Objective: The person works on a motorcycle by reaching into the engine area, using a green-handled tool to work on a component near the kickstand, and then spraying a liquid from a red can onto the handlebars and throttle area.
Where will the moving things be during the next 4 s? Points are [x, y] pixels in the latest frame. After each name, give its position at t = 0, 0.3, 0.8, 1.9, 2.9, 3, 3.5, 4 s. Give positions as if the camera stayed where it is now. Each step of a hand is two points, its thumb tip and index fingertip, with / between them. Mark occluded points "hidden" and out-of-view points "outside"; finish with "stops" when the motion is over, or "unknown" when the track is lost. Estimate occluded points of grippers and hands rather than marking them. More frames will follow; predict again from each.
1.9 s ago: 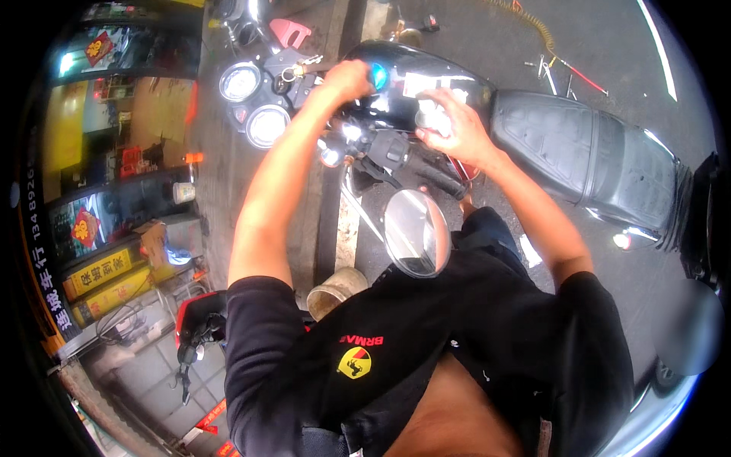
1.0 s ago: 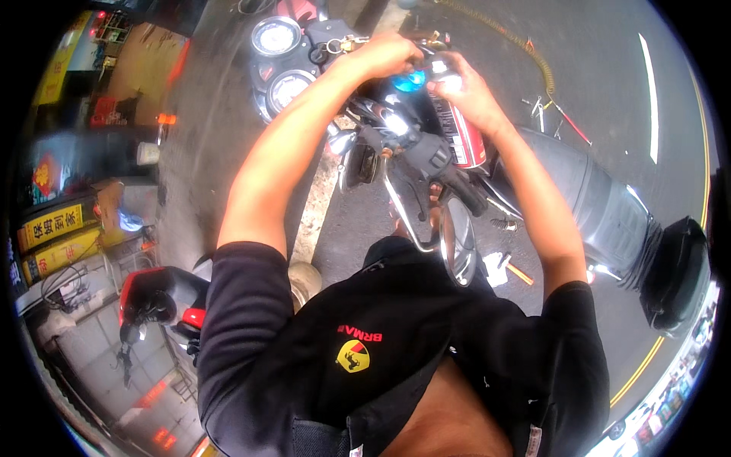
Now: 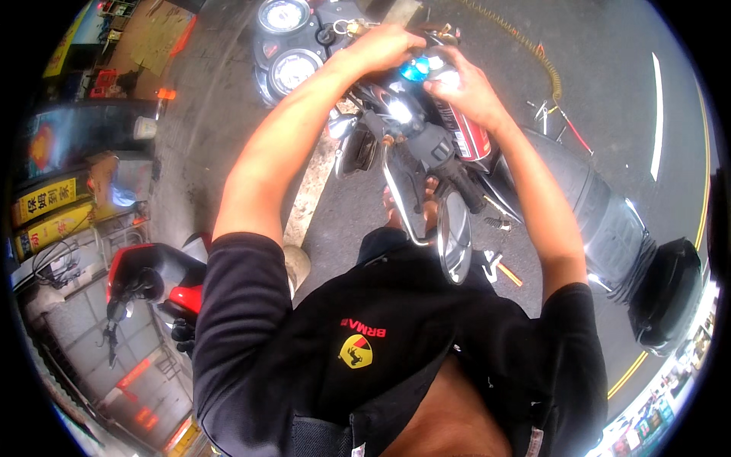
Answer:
red spray can with straw: [463, 117] [458, 117] [456, 117] [462, 105] [511, 182] [513, 188] [496, 222] [503, 267]
left hand: [409, 55]/[424, 44] [409, 53]/[424, 42] [409, 53]/[424, 42] [417, 50]/[425, 37] [407, 70]/[423, 47] [400, 68]/[423, 48] [399, 54]/[424, 47] [354, 136]/[353, 130]
right hand: [429, 85]/[433, 52] [423, 86]/[431, 53] [421, 85]/[430, 53] [435, 63]/[444, 32] [506, 146]/[526, 122] [508, 155]/[527, 129] [499, 192]/[524, 169] [512, 243]/[541, 227]

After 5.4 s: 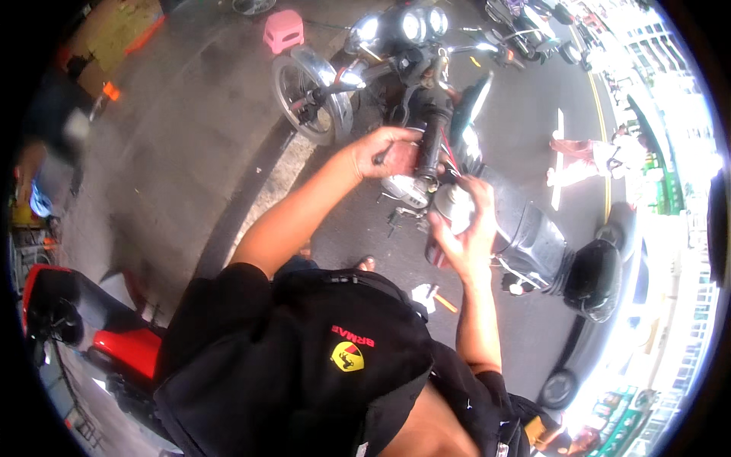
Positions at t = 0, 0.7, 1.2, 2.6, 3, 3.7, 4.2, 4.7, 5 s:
red spray can with straw: [448, 222] [423, 190] [430, 193] [425, 200] [423, 220] [431, 256] [416, 327] [370, 288] [339, 272]
motorcycle handlebar with gauges and mirrors: [434, 71] [432, 74] [431, 72] [431, 73] [432, 75] [439, 85] [436, 95] [431, 73] [430, 68]
left hand: [418, 131]/[439, 144] [405, 127]/[403, 137] [410, 136]/[416, 138] [411, 136]/[422, 145] [435, 144]/[450, 158] [439, 147]/[448, 161] [420, 140]/[430, 153] [410, 143]/[379, 96] [414, 130]/[388, 121]
right hand: [433, 219]/[463, 181] [387, 142]/[417, 110] [389, 138]/[418, 109] [394, 147]/[430, 114] [397, 176]/[435, 142] [408, 245]/[449, 206] [443, 303]/[470, 298] [405, 296]/[417, 293] [380, 285]/[392, 275]

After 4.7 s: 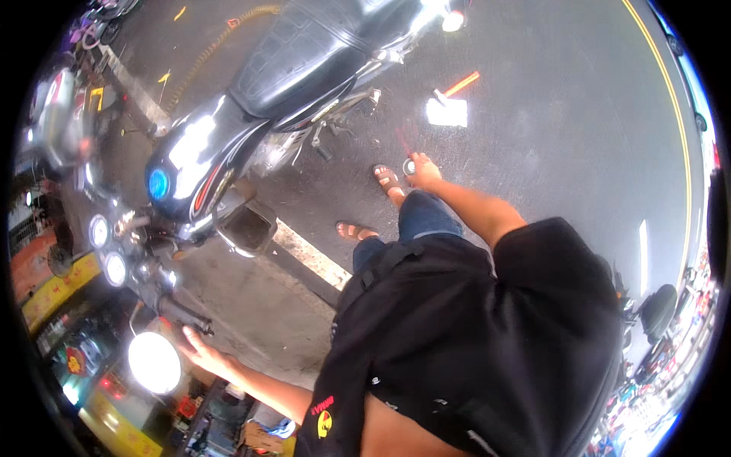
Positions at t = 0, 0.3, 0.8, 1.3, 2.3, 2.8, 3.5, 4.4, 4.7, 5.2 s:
red spray can with straw: [411, 169] [386, 192] [356, 228] [348, 231] stops
motorcycle handlebar with gauges and mirrors: [135, 238] [135, 229] [137, 241] [151, 224] [124, 259] [119, 253] [121, 253] [116, 263] [118, 266] [118, 278]
left hand: [185, 326]/[168, 331] [177, 310]/[181, 308] [175, 306]/[182, 302] [161, 287]/[168, 285] [192, 283]/[173, 297] [191, 301]/[174, 309] [198, 301]/[191, 315] [194, 303]/[184, 314] [198, 300]/[186, 315] [193, 307]/[186, 313]
right hand: [406, 181]/[411, 159] [389, 195]/[383, 174] [361, 229]/[354, 220] [399, 192]/[402, 184] [356, 69]/[361, 64] [124, 212]/[120, 202] [124, 226]/[122, 221] [123, 224]/[120, 218] [124, 222]/[122, 218] [124, 220]/[120, 211]

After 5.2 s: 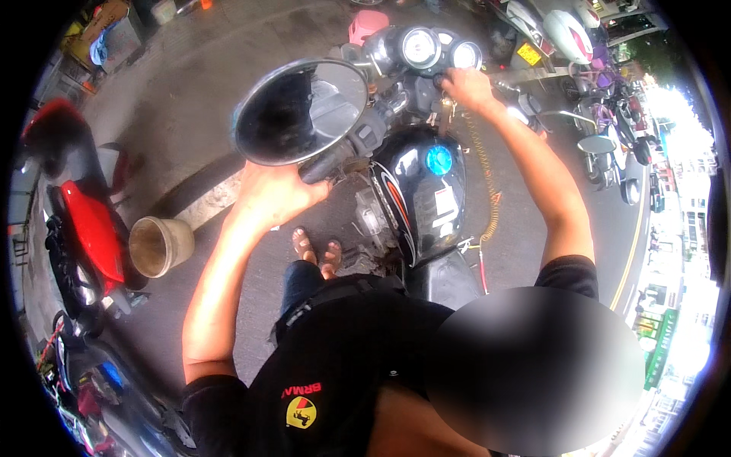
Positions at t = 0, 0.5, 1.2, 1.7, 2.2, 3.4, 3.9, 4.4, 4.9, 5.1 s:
motorcycle handlebar with gauges and mirrors: [427, 91] [416, 85] [449, 97] [431, 93] [437, 97] [454, 102] [429, 87] [523, 139] [460, 109] [429, 98]
bunch of keys with brown strap: [447, 105] [450, 103] [459, 114] stops
left hand: [322, 187]/[312, 144] [328, 188]/[329, 143] [334, 193]/[321, 161] [324, 163]/[304, 150] [316, 112]/[301, 102] [293, 75]/[292, 54] [316, 59]/[305, 28] [378, 235]/[379, 237] [393, 236]/[389, 233] [394, 233]/[389, 229]
right hand: [443, 82]/[451, 79] [448, 84]/[455, 86] [513, 165]/[522, 162] [528, 141]/[534, 130] [513, 158]/[534, 152] [503, 169]/[530, 166] [507, 166]/[530, 165] [519, 169]/[535, 159] [514, 171]/[537, 167] [509, 173]/[532, 172]

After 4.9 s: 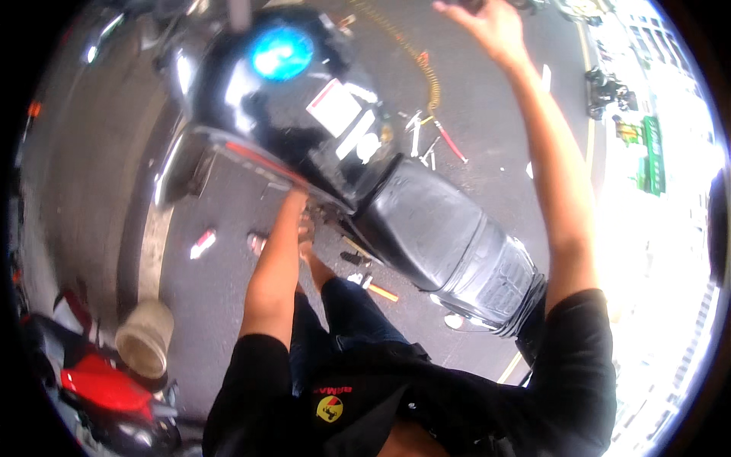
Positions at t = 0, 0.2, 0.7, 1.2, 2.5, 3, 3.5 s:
left hand: [321, 174]/[316, 171] [321, 169]/[314, 165] [333, 166]/[322, 159] [332, 167]/[331, 161] [319, 139]/[333, 131] [317, 142]/[324, 137] [228, 265]/[228, 265]
right hand: [437, 5]/outside [430, 11]/outside [452, 8]/outside outside outside unknown

